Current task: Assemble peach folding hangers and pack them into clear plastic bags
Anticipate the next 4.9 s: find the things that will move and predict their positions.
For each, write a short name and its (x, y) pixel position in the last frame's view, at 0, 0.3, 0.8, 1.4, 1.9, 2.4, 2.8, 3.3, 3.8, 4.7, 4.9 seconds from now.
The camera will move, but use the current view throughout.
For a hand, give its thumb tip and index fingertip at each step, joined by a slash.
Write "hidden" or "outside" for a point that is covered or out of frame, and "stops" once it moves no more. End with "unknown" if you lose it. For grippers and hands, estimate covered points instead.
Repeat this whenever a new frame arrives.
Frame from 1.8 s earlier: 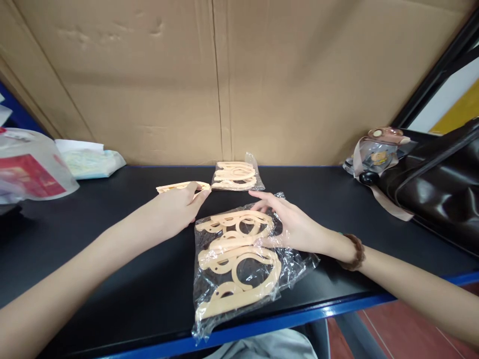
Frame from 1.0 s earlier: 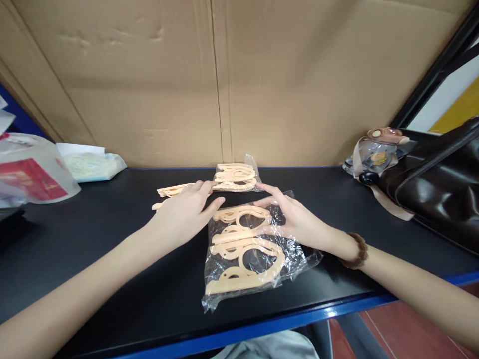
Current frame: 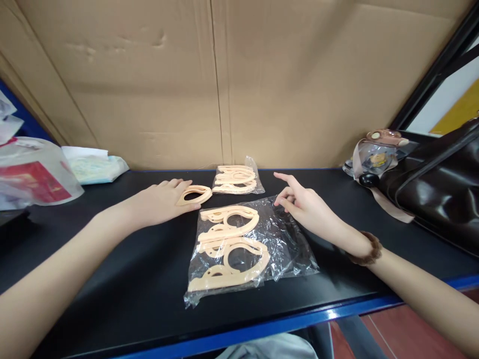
peach folding hanger: (189, 194) (187, 195) (187, 191) (187, 175) (232, 156) (261, 206) (253, 213) (248, 215) (252, 217) (258, 208) (256, 208)
left hand: (202, 200)/(194, 183) (192, 205)/(187, 182) (194, 202)/(189, 188) (185, 173)/(179, 177) (207, 160)/(217, 159) (254, 214)/(257, 215) (254, 212)/(257, 209) (247, 210)/(245, 215) (250, 212)/(253, 216) (264, 228)/(256, 227) (260, 227)/(251, 225)
right hand: (282, 201)/(273, 176) (274, 205)/(271, 177) (272, 207)/(268, 184) (271, 208)/(266, 188) (274, 195)/(272, 177) (262, 221)/(258, 210) (260, 223)/(253, 208) (261, 225)/(254, 208) (260, 227)/(257, 214) (261, 226)/(262, 219) (276, 198)/(267, 190)

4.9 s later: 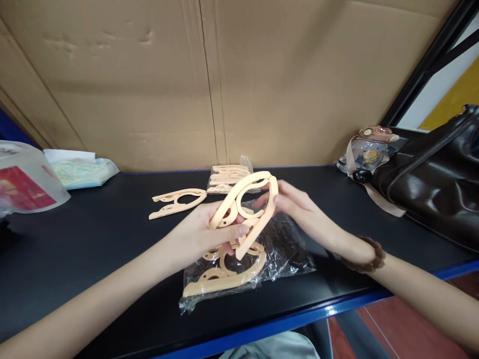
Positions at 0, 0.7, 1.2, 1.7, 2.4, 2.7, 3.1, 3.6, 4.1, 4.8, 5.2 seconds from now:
clear plastic bag of peach hangers: (245, 259) (245, 259) (245, 259) (243, 250) (235, 257) (234, 261) (236, 263) (234, 263) (237, 259) (235, 261) (228, 266)
peach folding hanger: (247, 211) (242, 251) (245, 247) (300, 213) (272, 246) (267, 245) (269, 248) (250, 260) (244, 265) (232, 269) (215, 277)
left hand: (255, 228)/(246, 226) (242, 271)/(254, 259) (247, 233)/(248, 238) (224, 194)/(224, 199) (229, 209)/(225, 222) (228, 212)/(223, 224) (230, 214)/(222, 227) (229, 215)/(221, 228) (229, 218)/(221, 228) (230, 235)/(228, 224) (233, 235)/(226, 224)
right hand: (271, 198)/(262, 190) (262, 287)/(238, 224) (265, 268)/(243, 213) (310, 225)/(285, 183) (293, 270)/(255, 214) (286, 261)/(253, 213) (288, 268)/(252, 216) (272, 286)/(239, 225) (283, 256)/(252, 215) (271, 276)/(241, 217) (259, 280)/(233, 231)

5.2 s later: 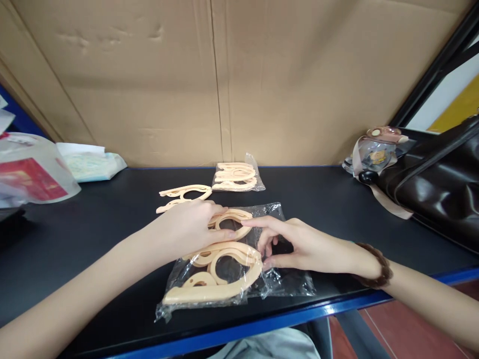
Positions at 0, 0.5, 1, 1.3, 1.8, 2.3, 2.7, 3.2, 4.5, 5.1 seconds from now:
clear plastic bag of peach hangers: (234, 259) (236, 257) (252, 246) (251, 242) (249, 239) (251, 238) (251, 238) (251, 238) (249, 241) (248, 243)
peach folding hanger: (222, 269) (223, 267) (242, 254) (240, 251) (235, 252) stops
peach folding hanger: (184, 195) (184, 195) (184, 195) (184, 195) (184, 195) (181, 195) (219, 187) (262, 217) (293, 212) (275, 216)
left hand: (239, 230)/(231, 219) (238, 222)/(232, 197) (245, 286)/(260, 216) (244, 281)/(257, 213) (203, 198)/(196, 173) (188, 200)/(182, 183) (218, 203)/(220, 159) (255, 236)/(270, 188) (237, 205)/(242, 200) (239, 207)/(250, 205)
right hand: (264, 274)/(239, 225) (264, 249)/(249, 200) (272, 244)/(257, 188) (272, 241)/(258, 186) (278, 226)/(265, 192) (279, 199)/(275, 180) (268, 221)/(263, 183) (262, 251)/(256, 193) (301, 230)/(289, 203) (283, 235)/(278, 209)

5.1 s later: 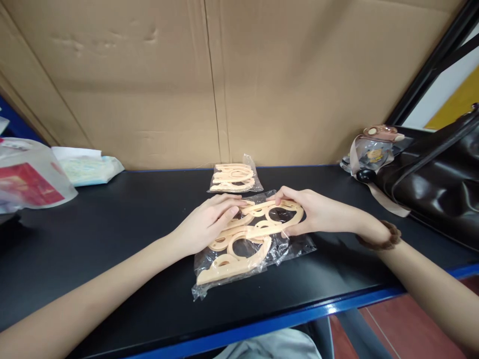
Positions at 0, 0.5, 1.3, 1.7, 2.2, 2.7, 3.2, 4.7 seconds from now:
clear plastic bag of peach hangers: (248, 244) (247, 243) (247, 243) (245, 242) (242, 242) (236, 268) (237, 262) (237, 248)
peach folding hanger: (273, 217) (255, 224) (239, 229) (231, 232) (232, 235) (237, 270) (237, 263) (234, 243)
left hand: (237, 209)/(248, 206) (242, 214)/(255, 211) (238, 208)/(254, 206) (239, 211)/(253, 209) (239, 211)/(250, 210) (225, 199)/(208, 210) (216, 200)/(214, 201) (224, 199)/(225, 200)
right hand: (282, 236)/(277, 209) (280, 236)/(262, 200) (271, 222)/(259, 197) (274, 216)/(257, 200) (271, 244)/(259, 230) (273, 224)/(269, 201) (279, 206)/(284, 209) (282, 228)/(272, 211)

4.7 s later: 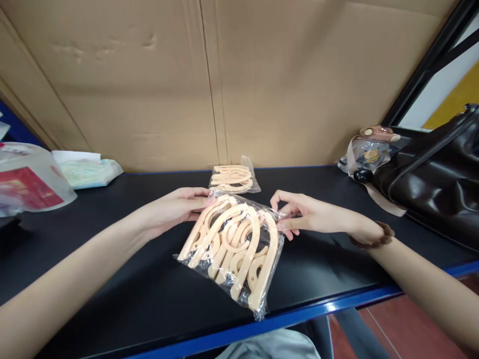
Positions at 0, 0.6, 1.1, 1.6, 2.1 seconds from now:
clear plastic bag of peach hangers: (234, 249) (239, 255) (244, 218) (232, 177) (230, 176)
left hand: (220, 200)/(222, 201) (230, 201)/(230, 201) (210, 193)/(214, 198) (209, 204)/(211, 212) (238, 224)/(242, 220)
right hand: (277, 229)/(268, 212) (259, 243)/(251, 229) (265, 210)/(258, 198) (240, 158)/(244, 172) (249, 223)/(248, 217)

